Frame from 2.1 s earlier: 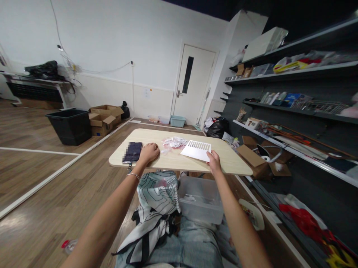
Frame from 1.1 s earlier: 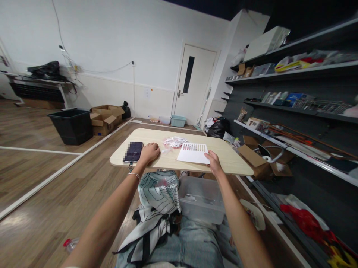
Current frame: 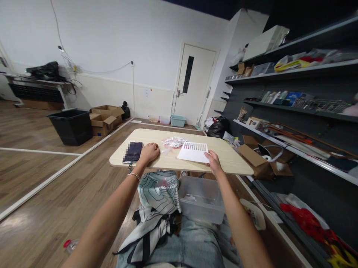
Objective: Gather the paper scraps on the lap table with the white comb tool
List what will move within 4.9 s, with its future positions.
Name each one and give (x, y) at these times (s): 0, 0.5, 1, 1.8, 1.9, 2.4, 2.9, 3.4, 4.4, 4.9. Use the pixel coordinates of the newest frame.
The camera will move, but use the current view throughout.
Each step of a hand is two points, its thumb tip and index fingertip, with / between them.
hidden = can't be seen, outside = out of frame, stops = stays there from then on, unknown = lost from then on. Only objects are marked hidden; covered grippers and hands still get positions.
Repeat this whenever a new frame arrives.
white slotted comb tool: (194, 152) (191, 153) (191, 154) (192, 151) (192, 151) (188, 155) stops
right hand: (203, 153)/(204, 153) (200, 153)/(201, 154) (200, 153)/(201, 154) (202, 152)/(202, 152) (201, 152)/(202, 153) (198, 156)/(199, 156) (200, 155)/(200, 156) (197, 158)/(198, 159) (196, 159)/(197, 160) (198, 157)/(198, 156)

